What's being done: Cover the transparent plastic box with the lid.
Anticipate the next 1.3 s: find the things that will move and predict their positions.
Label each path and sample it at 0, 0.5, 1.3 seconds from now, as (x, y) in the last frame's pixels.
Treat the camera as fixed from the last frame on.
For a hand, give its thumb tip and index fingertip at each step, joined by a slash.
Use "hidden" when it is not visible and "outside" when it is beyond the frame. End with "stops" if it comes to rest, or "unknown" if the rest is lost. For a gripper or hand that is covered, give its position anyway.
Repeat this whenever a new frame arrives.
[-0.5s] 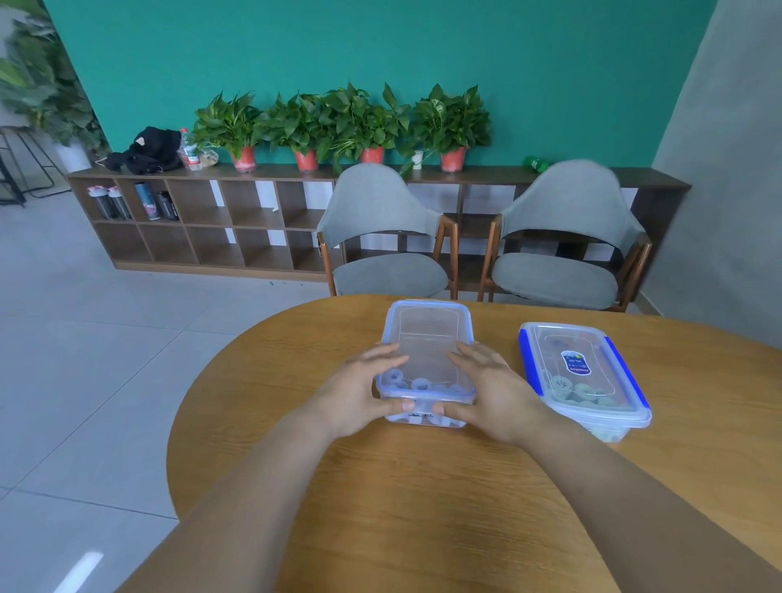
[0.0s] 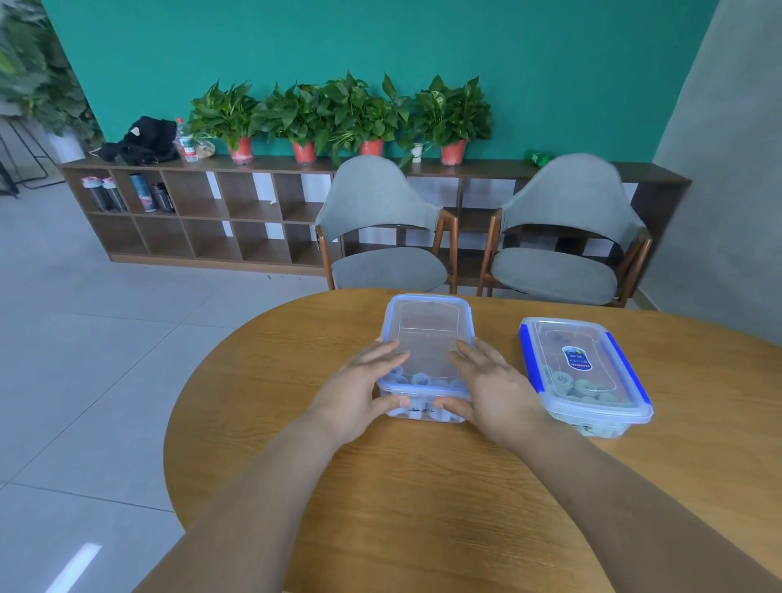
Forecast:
left hand: (407, 397)/(406, 348) (412, 342)/(411, 321) (410, 302)/(413, 289)
right hand: (436, 393)/(450, 343) (446, 346)/(449, 325) (456, 316)/(447, 291)

